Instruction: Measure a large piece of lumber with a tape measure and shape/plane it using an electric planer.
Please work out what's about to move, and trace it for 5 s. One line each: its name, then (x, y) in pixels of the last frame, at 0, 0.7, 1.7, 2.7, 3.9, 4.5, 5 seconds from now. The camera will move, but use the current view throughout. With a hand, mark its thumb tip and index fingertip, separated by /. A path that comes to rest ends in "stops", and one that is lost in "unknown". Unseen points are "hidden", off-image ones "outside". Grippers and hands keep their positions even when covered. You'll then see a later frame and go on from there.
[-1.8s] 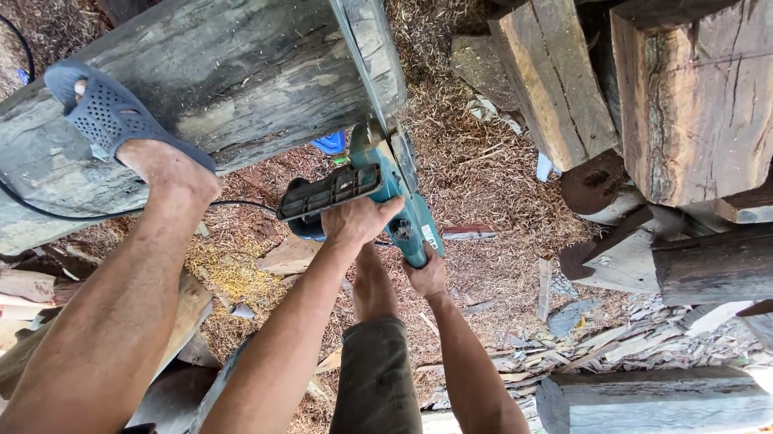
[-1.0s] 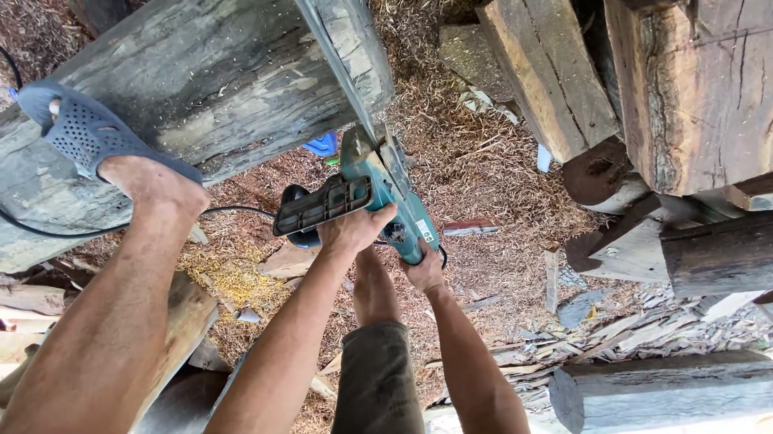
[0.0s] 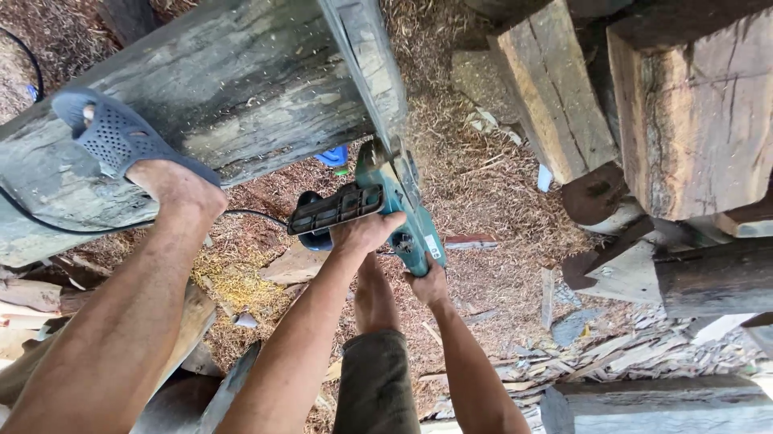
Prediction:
teal electric chainsaw: (393, 199) (387, 197) (386, 199) (384, 199) (381, 201) stops
left hand: (404, 217)/(380, 198) (399, 208)/(370, 200) (394, 203)/(361, 212) (360, 219)/(349, 207) (356, 217)/(347, 207) (354, 211)/(344, 209) (349, 207)/(340, 207)
right hand: (403, 273)/(426, 252) (401, 278)/(417, 261) (403, 286)/(414, 267) (410, 299)/(417, 271) (401, 306)/(414, 286) (389, 301)/(415, 292) (378, 303)/(410, 295)

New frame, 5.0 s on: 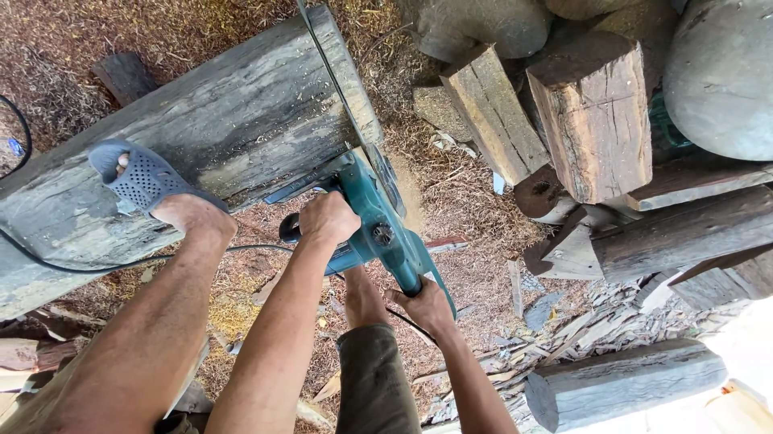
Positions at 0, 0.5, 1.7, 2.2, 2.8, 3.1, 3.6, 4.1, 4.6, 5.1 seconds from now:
teal electric chainsaw: (372, 210) (370, 209) (364, 201) (364, 195) (365, 193) (372, 211) (378, 224) stops
left hand: (351, 219)/(343, 220) (348, 218)/(339, 220) (343, 208)/(333, 208) (343, 204)/(333, 202) (343, 199)/(335, 198) (348, 217)/(339, 213) (362, 235)/(349, 227) (364, 240)/(354, 231) stops
right hand: (383, 297)/(407, 289) (382, 298)/(406, 287) (377, 300)/(408, 294) (375, 296)/(407, 291) (379, 289)/(407, 285) (399, 303)/(411, 293) (404, 298)/(407, 279) (403, 284)/(401, 271) (401, 276)/(396, 261) (397, 275)/(397, 259)

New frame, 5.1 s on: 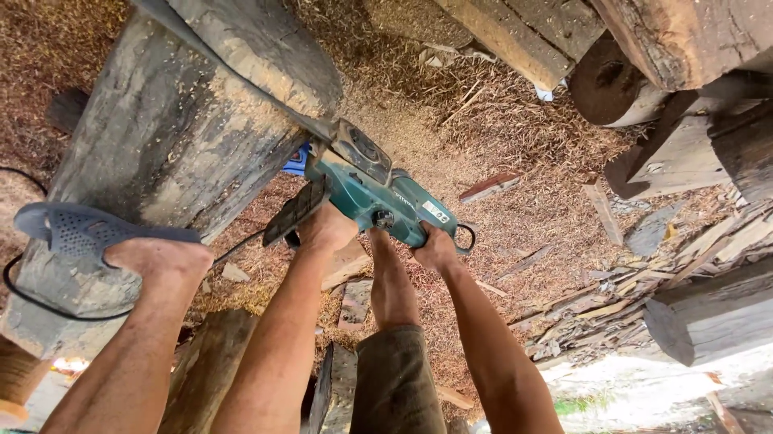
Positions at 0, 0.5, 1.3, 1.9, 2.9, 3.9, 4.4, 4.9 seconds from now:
left hand: (354, 223)/(339, 209) (335, 220)/(330, 214) (355, 221)/(343, 218) (363, 218)/(349, 205) (345, 212)/(338, 209) (346, 215)/(341, 211) (348, 212)/(341, 202) (342, 205)/(339, 194)
right hand: (414, 247)/(414, 226) (405, 275)/(419, 253) (419, 244)/(421, 235) (414, 230)/(416, 217) (420, 253)/(422, 235) (425, 264)/(424, 246) (414, 271)/(430, 249) (411, 274)/(432, 254)

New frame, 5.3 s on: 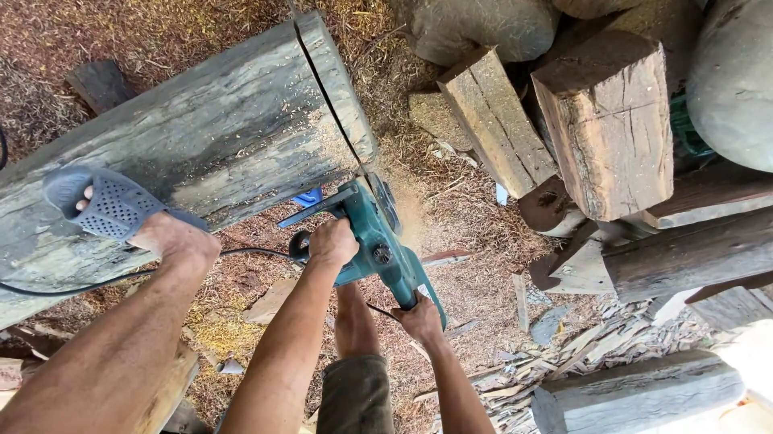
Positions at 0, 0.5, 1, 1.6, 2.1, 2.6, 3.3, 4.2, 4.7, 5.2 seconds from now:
teal electric chainsaw: (372, 230) (372, 232) (372, 231) (369, 232) (370, 231) (368, 231) (366, 230) (365, 226) (362, 214) (368, 218)
left hand: (351, 241)/(346, 233) (350, 242)/(346, 234) (350, 241)/(345, 235) (350, 242)/(344, 235) (350, 241)/(344, 235) (350, 242)/(344, 233) (349, 240)/(341, 231) (353, 243)/(340, 233) (368, 213)/(341, 219) (370, 211)/(355, 217)
right hand: (392, 313)/(410, 298) (394, 316)/(408, 300) (386, 312)/(407, 302) (386, 315)/(404, 307) (386, 318)/(406, 309) (384, 318)/(404, 316) (381, 318)/(403, 317) (391, 295)/(394, 285) (389, 281)/(386, 270) (392, 289)/(393, 278)

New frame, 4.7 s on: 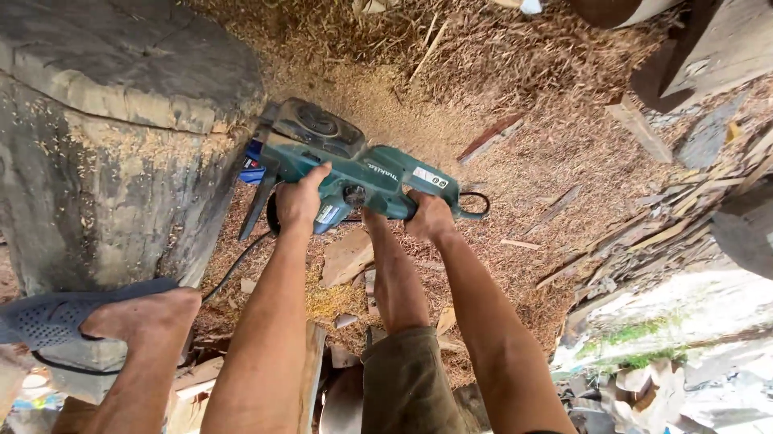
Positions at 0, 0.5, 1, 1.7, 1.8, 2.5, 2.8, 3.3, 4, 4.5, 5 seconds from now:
teal electric chainsaw: (332, 163) (330, 171) (330, 171) (334, 156) (335, 159) (335, 165) (335, 165) (328, 165) (331, 165) (339, 161) (364, 166)
left hand: (326, 165)/(311, 183) (321, 166)/(315, 178) (321, 165)/(316, 174) (322, 154)/(311, 166) (322, 154)/(313, 165) (322, 156)/(318, 167) (321, 155)/(317, 166) (316, 150)/(310, 159) (314, 149)/(308, 157) (327, 146)/(319, 159) (376, 174)/(360, 181)
right hand: (414, 217)/(407, 204) (409, 238)/(408, 220) (407, 239)/(411, 220) (413, 217)/(409, 204) (410, 219)/(407, 201) (407, 231)/(411, 210) (408, 230)/(412, 213) (397, 228)/(404, 209) (399, 227)/(409, 216) (410, 220)/(416, 204) (438, 219)/(444, 196)

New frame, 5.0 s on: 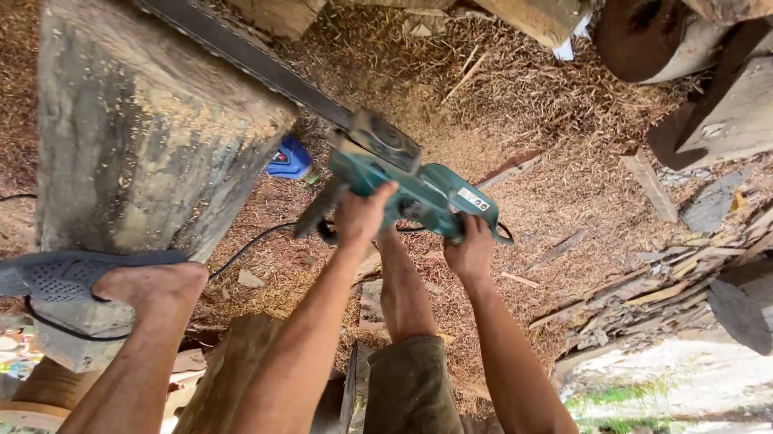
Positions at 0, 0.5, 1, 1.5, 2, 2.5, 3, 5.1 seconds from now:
teal electric chainsaw: (384, 175) (458, 206) (516, 209) (500, 216) (500, 216) (500, 216) (500, 216) (488, 208)
left hand: (394, 183)/(377, 189) (526, 314)/(493, 262) (257, 137)/(207, 74) (239, 131)/(218, 102) (193, 165)/(143, 142) (71, 159)/(46, 152) (56, 140)/(32, 132) unknown
right hand: (446, 237)/(455, 216) (491, 233)/(459, 224) (519, 229)/(506, 222) (481, 244)/(475, 250) (379, 174)/(380, 161) (231, 86)/(223, 62) (260, 75)/(254, 65) (452, 238)/(452, 234)

